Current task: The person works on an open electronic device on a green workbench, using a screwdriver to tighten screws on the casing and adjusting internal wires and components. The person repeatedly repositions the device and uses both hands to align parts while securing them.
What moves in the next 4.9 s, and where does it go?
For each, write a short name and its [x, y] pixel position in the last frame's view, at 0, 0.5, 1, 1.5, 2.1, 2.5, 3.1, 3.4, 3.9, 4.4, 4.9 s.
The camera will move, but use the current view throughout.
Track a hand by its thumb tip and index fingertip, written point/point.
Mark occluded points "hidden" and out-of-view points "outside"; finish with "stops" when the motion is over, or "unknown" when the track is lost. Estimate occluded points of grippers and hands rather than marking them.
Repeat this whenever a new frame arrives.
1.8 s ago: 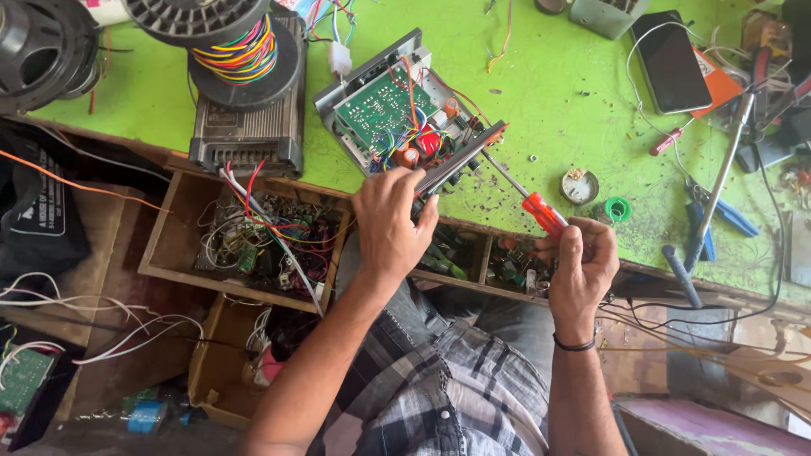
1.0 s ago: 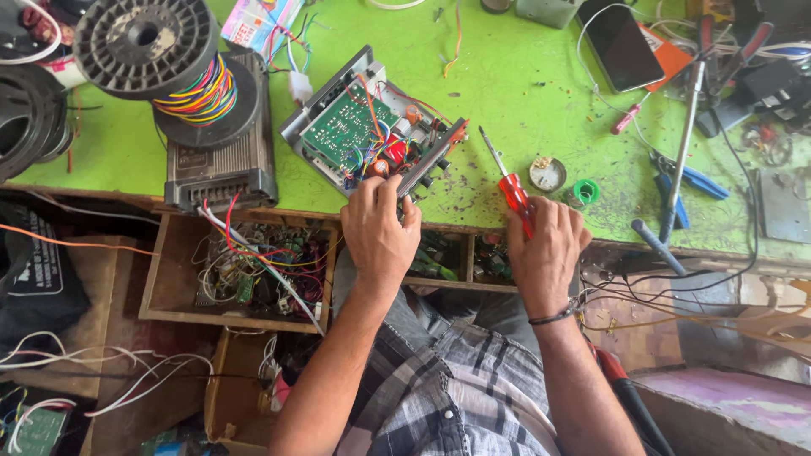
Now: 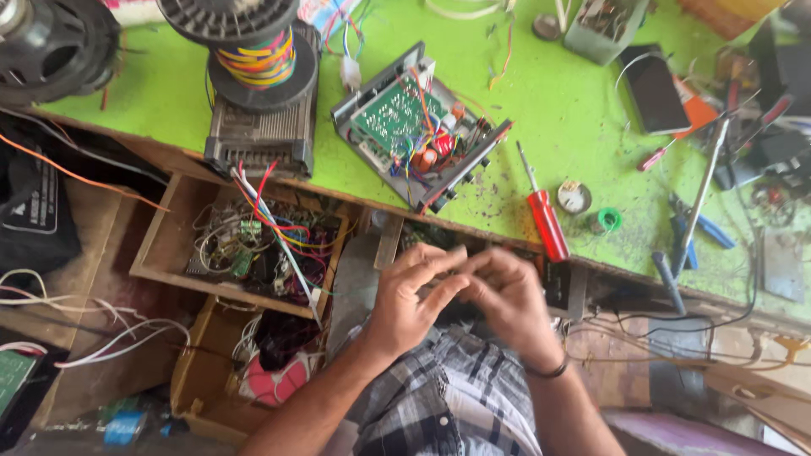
left hand: [458, 281]/[455, 255] [447, 286]/[447, 289] [445, 283]/[436, 304] [443, 281]/[433, 300] [411, 274]/[413, 299] [422, 172]/[422, 182] [435, 165]/[431, 179] [435, 163]/[431, 178] [434, 162]/[431, 170] [433, 171]/[428, 161] [427, 168]/[424, 173]
right hand: [485, 259]/[479, 258] [458, 295]/[458, 286] [454, 296]/[451, 295] [446, 300]/[449, 301] [445, 304]/[445, 301] [466, 201]/[466, 191] [456, 198]/[460, 190] [453, 196]/[456, 190] [451, 190]/[458, 187] [446, 209]/[446, 189] [436, 218]/[442, 189]

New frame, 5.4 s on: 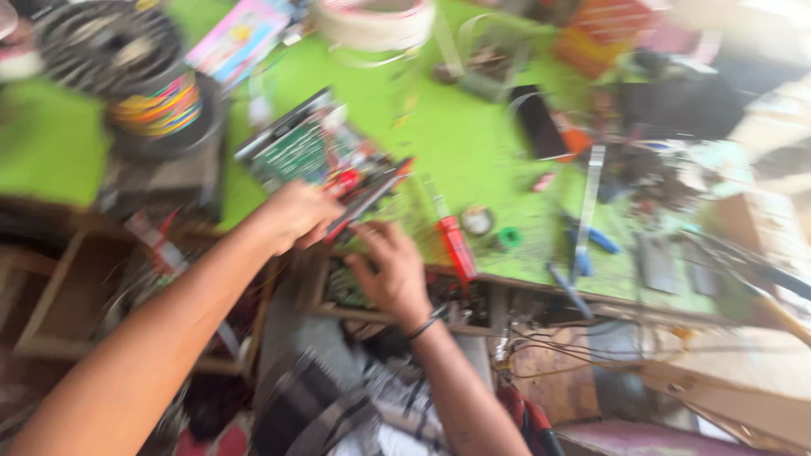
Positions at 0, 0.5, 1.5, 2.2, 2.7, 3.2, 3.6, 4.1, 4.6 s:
left hand: [342, 209]/[329, 221] [332, 210]/[329, 217] [356, 206]/[339, 215] [357, 203]/[354, 213] [359, 205]/[356, 211] [355, 207]/[351, 212] [355, 205]/[351, 213] [355, 205]/[348, 209] [355, 203]/[346, 216]

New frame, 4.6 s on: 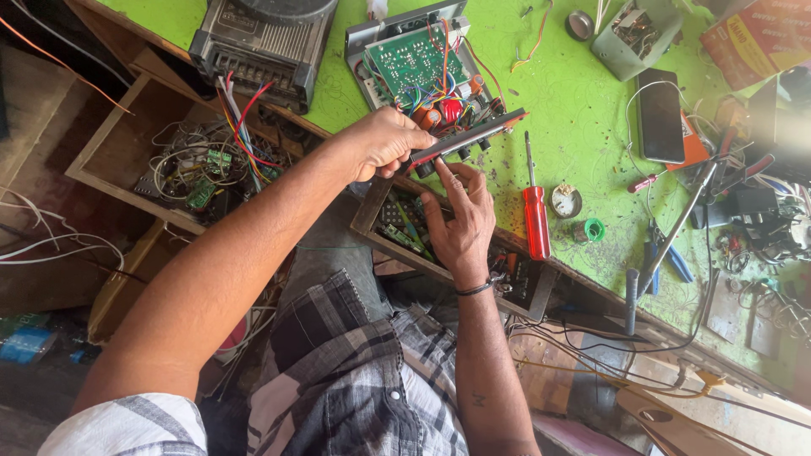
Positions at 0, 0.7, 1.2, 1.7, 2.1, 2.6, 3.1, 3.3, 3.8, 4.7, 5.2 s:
red-handled screwdriver: [533, 198] [533, 198] [531, 200] [479, 229] [479, 228] [471, 230] [475, 228] [479, 226] [474, 226] [478, 225] [494, 229]
left hand: [435, 139]/[421, 150] [434, 144]/[424, 150] [433, 145]/[423, 152] [429, 145]/[421, 153] [430, 145]/[422, 153] [432, 145]/[419, 153] [433, 143]/[424, 152] [432, 143]/[424, 152] [432, 143]/[420, 152] [431, 142]/[422, 149] [441, 152]/[438, 165]
right hand: [424, 196]/[438, 162] [426, 199]/[439, 165] [528, 226]/[549, 220] [484, 257]/[502, 238] [480, 257]/[499, 237] [486, 258]/[490, 241] [484, 255]/[504, 242] [497, 256]/[515, 242] [496, 264]/[515, 249] [509, 260]/[528, 249] [534, 263]/[555, 250]

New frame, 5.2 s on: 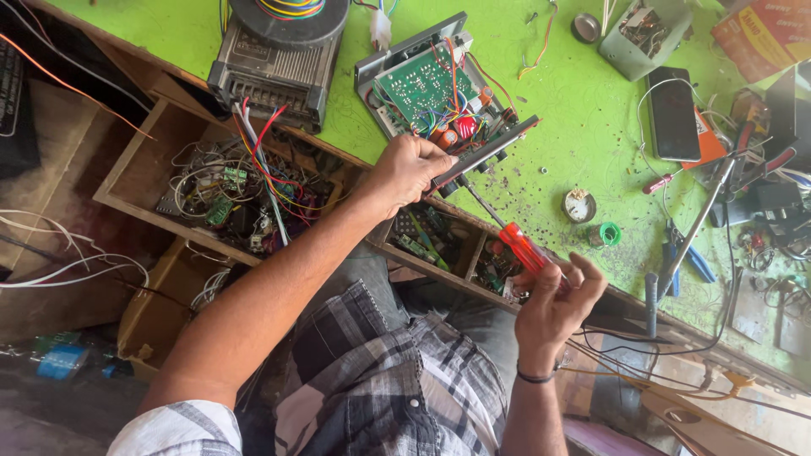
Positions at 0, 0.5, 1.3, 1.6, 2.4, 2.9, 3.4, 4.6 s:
red-handled screwdriver: [509, 234] [506, 233] [500, 232] [499, 232] [500, 228] [490, 221] [476, 248] [480, 261]
open electronic device with green circuit board: [444, 109] [445, 107] [443, 105] [442, 105] [445, 101] [445, 93] [440, 111] [427, 125]
left hand: [453, 160]/[451, 172] [461, 163]/[448, 167] [463, 161]/[449, 159] [462, 161]/[450, 159] [463, 155]/[449, 157] [454, 151]/[444, 150] [443, 174]/[435, 175] [431, 195]/[423, 194]
right hand: [550, 266]/[572, 252] [545, 265]/[567, 249] [540, 267]/[560, 246] [536, 265]/[562, 249] [537, 258]/[561, 240] [525, 251]/[544, 238] [510, 285]/[529, 266] [519, 295]/[530, 280]

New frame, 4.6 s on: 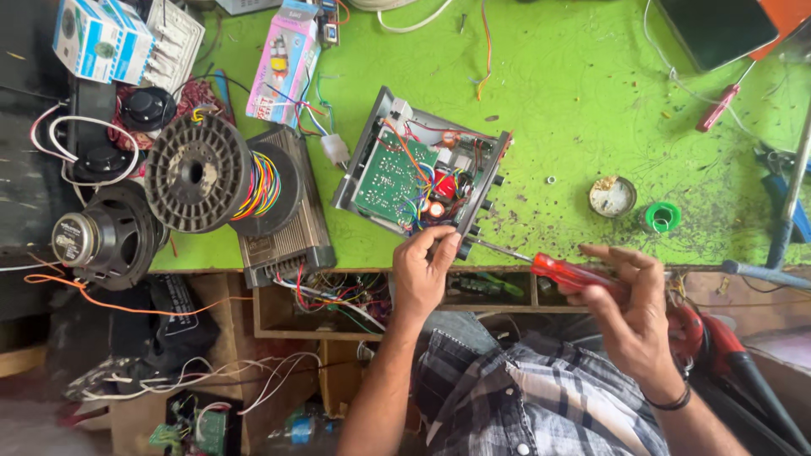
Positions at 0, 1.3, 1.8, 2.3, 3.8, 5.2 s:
red-handled screwdriver: [542, 265] [533, 268] [532, 269] [528, 273] [532, 268] [533, 267]
right hand: [598, 288]/[610, 260] [586, 293]/[608, 262] [586, 298]/[603, 271] [581, 293]/[592, 270] [581, 293]/[612, 260] [586, 292]/[606, 260]

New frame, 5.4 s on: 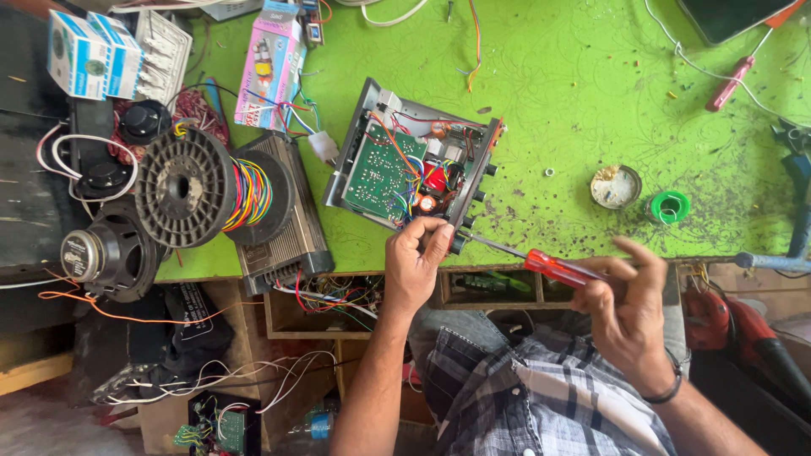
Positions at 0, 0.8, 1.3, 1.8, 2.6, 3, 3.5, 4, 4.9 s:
open electronic device with green circuit board: [413, 165] [413, 165] [415, 164] [415, 164] [415, 163] [415, 164] [420, 163] [426, 161] [430, 158]
left hand: [448, 227]/[448, 230] [450, 226]/[450, 229] [451, 226]/[450, 228] [447, 229]/[448, 227] [441, 227]/[447, 218] [461, 269]/[444, 225] [467, 269]/[451, 227] [471, 267]/[457, 231] [472, 265]/[460, 226]
right hand: [590, 279]/[619, 244] [586, 288]/[619, 244] [603, 283]/[616, 244] [581, 295]/[607, 256] [585, 285]/[610, 247] [577, 287]/[607, 244] [586, 295]/[614, 259] [565, 300]/[581, 274] [547, 290]/[567, 271]

